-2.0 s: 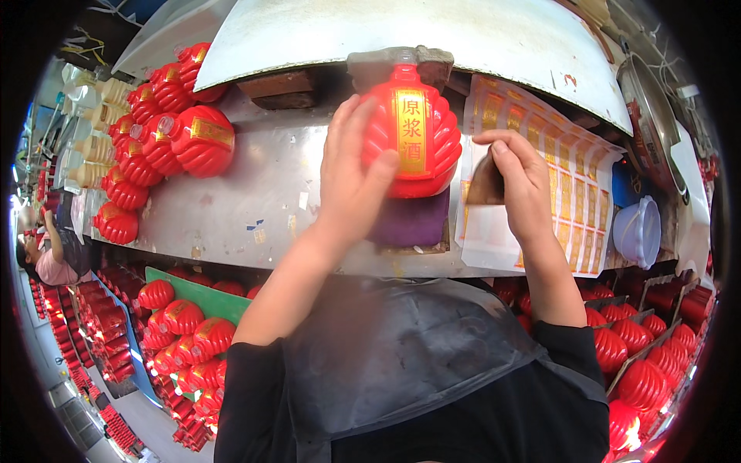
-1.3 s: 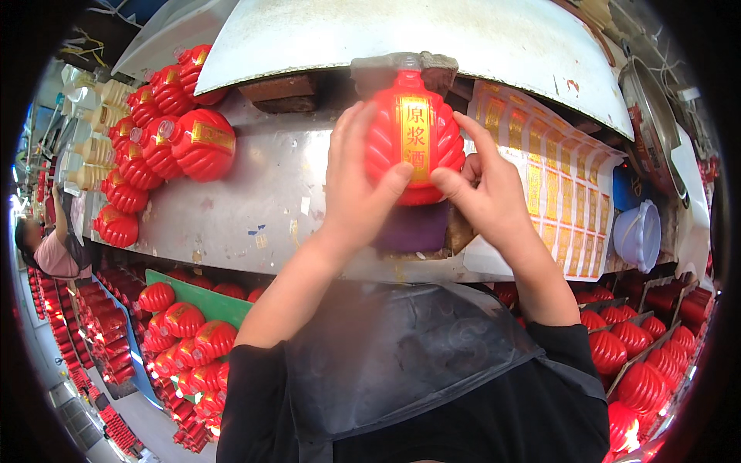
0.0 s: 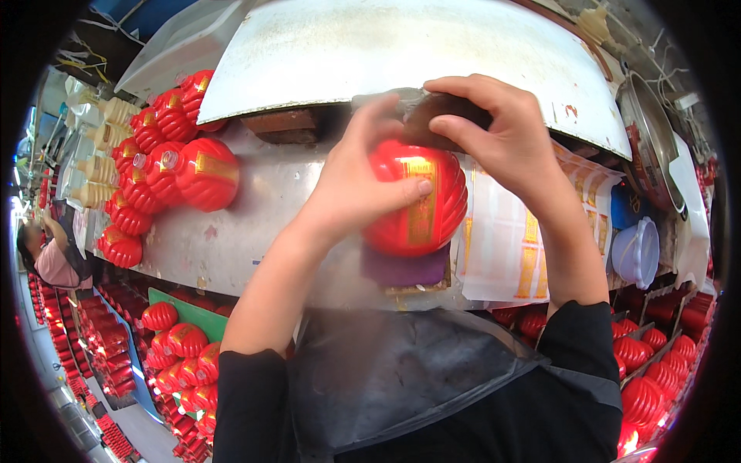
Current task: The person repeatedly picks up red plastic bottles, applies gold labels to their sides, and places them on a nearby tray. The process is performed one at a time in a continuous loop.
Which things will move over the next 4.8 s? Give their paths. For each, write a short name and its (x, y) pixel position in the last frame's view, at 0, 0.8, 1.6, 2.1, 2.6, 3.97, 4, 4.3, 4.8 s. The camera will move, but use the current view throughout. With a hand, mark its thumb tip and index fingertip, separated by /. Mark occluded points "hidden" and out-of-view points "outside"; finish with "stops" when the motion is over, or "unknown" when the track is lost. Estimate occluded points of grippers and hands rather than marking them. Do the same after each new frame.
red ribbed plastic bottle: (415, 194) (408, 185) (409, 186) (415, 203) (409, 200) (171, 241) (164, 243) (149, 244) (141, 248)
flat brown scraper: (440, 119) (388, 253) (387, 273) (430, 154) (442, 171) (542, 184) (545, 189) (535, 228) (625, 335)
left hand: (427, 183)/(390, 105) (390, 129)/(398, 110) (378, 125)/(389, 112) (378, 145)/(393, 128) (407, 144)/(392, 120) (139, 232)/(140, 223) (132, 234)/(130, 227) (119, 237)/(117, 232) (104, 235)/(92, 238)
right hand: (440, 122)/(431, 86) (427, 257)/(421, 253) (408, 277)/(399, 272) (439, 155)/(425, 122) (460, 180)/(456, 172) (552, 173)/(540, 147) (555, 177)/(543, 153) (551, 198)/(540, 188) (695, 329)/(695, 328)

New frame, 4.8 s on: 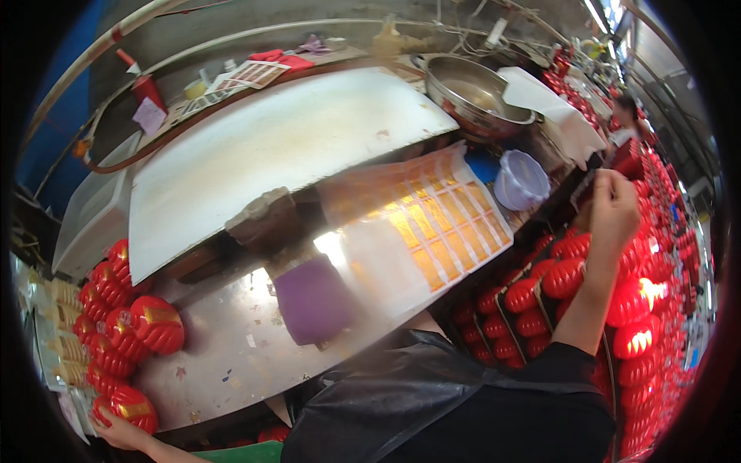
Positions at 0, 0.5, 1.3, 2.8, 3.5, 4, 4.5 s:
red ribbed plastic bottle: hidden (613, 258) (524, 83) (474, 69) (289, 266) stops
flat brown scraper: (548, 241) (635, 244) (563, 115) (519, 89) (390, 240) (422, 278) (453, 317)
gold label with red characters: hidden hidden hidden hidden (428, 268) (383, 271) (408, 294)
left hand: (96, 406)/(86, 411) (83, 299)/(77, 281) (148, 288)/(148, 273) (262, 302)/(257, 279) (281, 263)/(250, 235) (273, 258)/(248, 239) (290, 267)/(251, 241)
right hand: (603, 172)/(605, 172) (645, 208)/(651, 221) (565, 81)/(564, 89) (501, 51)/(503, 57) (355, 217)/(352, 203) (403, 311)/(392, 288) (419, 301)/(419, 300)

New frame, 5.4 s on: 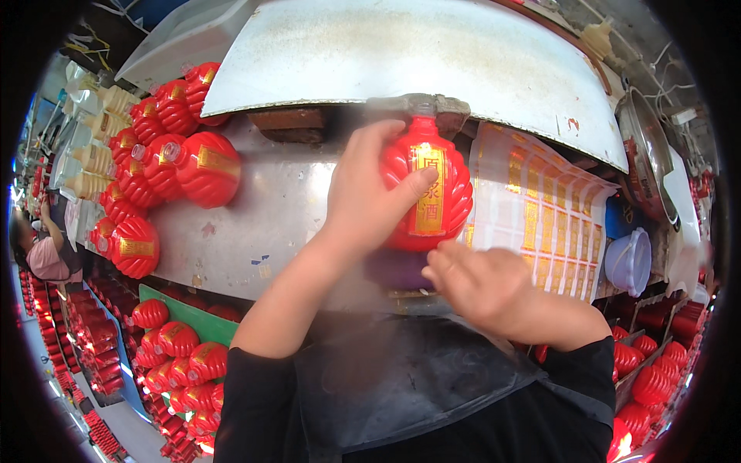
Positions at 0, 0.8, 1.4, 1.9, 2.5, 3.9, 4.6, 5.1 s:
flat brown scraper: hidden (498, 245) (474, 262) (485, 254) (470, 261) (481, 266) (488, 251) (478, 237)
left hand: (428, 176)/(395, 129) (410, 193)/(386, 138) (423, 196)/(391, 140) (395, 173)/(390, 134) (418, 195)/(392, 139) (393, 176)/(384, 135) (421, 193)/(378, 124) (431, 202)/(405, 128)
right hand: (435, 264)/(433, 235) (460, 182)/(452, 130) (439, 210)/(453, 145) (452, 197)/(450, 152) (438, 199)/(454, 144) (453, 202)/(457, 149) (464, 184)/(463, 142) (438, 190)/(430, 143)

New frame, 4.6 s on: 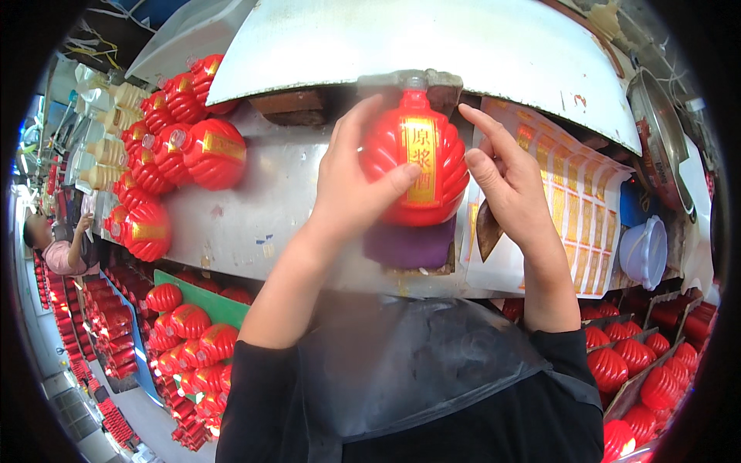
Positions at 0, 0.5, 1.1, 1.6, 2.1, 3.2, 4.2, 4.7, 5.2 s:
red ribbed plastic bottle: (416, 163) (418, 167) (419, 168) (419, 166) (416, 165) (418, 172) (423, 186) stops
flat brown scraper: (487, 229) (476, 213) (477, 214) (447, 97) (417, 181) (414, 109) (451, 131) (430, 130) (452, 123)
gold label with red characters: (420, 160) (422, 162) (422, 164) (422, 163) (420, 155) (424, 172) (427, 196) stops
left hand: (416, 168)/(373, 101) (427, 178)/(398, 104) (423, 181)/(409, 123) (421, 170)/(389, 104) (372, 127)/(392, 107) (414, 154)/(391, 89) (425, 186)/(400, 100) (434, 161)/(411, 107) (420, 142)/(406, 102)
right hand: (460, 158)/(460, 117) (434, 166)/(424, 117) (437, 158)/(430, 116) (448, 108)/(439, 85) (441, 210)/(433, 198) (421, 104)/(406, 81) (449, 141)/(441, 103) (441, 135)/(432, 99) (455, 127)/(455, 97)

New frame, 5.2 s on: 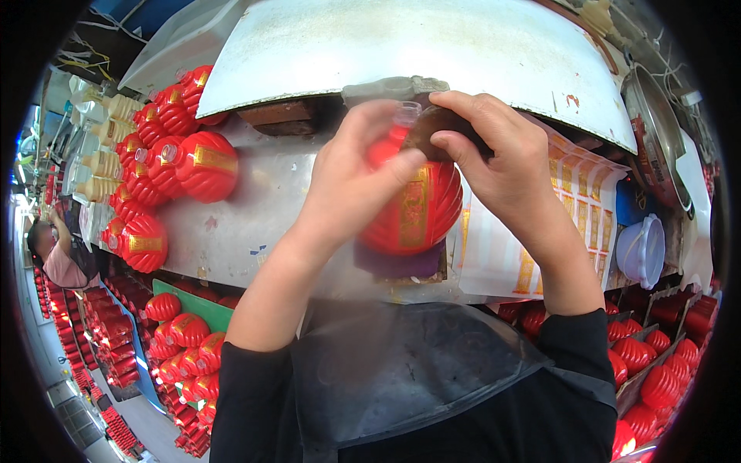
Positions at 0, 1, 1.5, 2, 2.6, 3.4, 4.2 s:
red ribbed plastic bottle: (411, 197) (406, 180) (407, 192) (422, 199) (193, 221) (163, 231) (160, 238)
flat brown scraper: (438, 132) (389, 263) (447, 163) (480, 173) (545, 205) hidden hidden
gold label with red characters: (413, 206) (411, 182) (415, 201) (442, 201) (183, 235) hidden (165, 232)
left hand: (407, 152)/(392, 110) (401, 118)/(386, 97) (385, 127)/(395, 110) (436, 142)/(423, 133) (149, 214)/(147, 211) (118, 177)/(107, 172) (193, 179)/(194, 163)
right hand: (442, 136)/(440, 105) (418, 273)/(407, 266) (443, 163)/(445, 128) (484, 161)/(487, 127) (555, 174)/(534, 158) unknown

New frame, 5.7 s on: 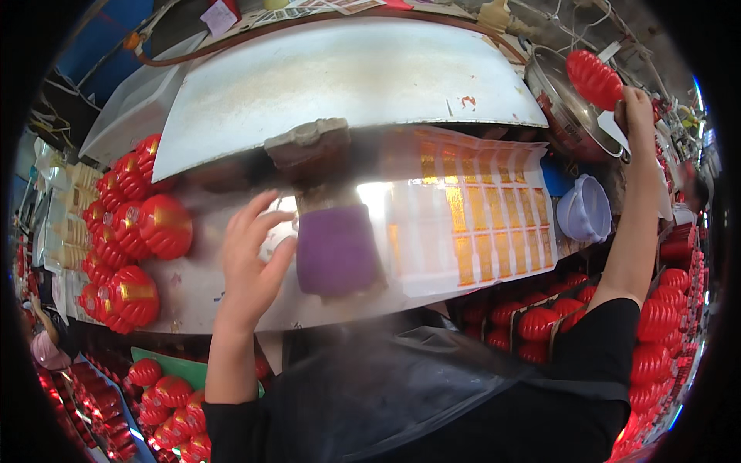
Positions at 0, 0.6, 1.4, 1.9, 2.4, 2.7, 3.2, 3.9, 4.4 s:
red ribbed plastic bottle: (595, 79) (340, 210) (325, 200) stops
flat brown scraper: (622, 117) (429, 199) (461, 258) (476, 288) (444, 266) (421, 251) (376, 221) (390, 253) (390, 255)
gold label with red characters: (465, 264) (465, 264) (420, 247) (412, 268) (289, 182) (279, 188) (292, 186) (305, 197) (305, 201)
left hand: (287, 241)/(285, 216) (349, 230)/(316, 170) (318, 193)/(287, 156) (325, 201)/(291, 161) (320, 180)/(294, 147) (326, 187)/(295, 152) (345, 226)/(294, 166) (323, 205)/(296, 166) (328, 209)/(295, 165)
right hand: (621, 85)/(616, 91) (373, 149)/(372, 151) (430, 302)/(429, 272) (436, 252)/(436, 257) (343, 217)/(332, 207) (343, 253)/(332, 232) (335, 191)/(320, 160) (345, 215)/(353, 157) (341, 218)/(353, 156)

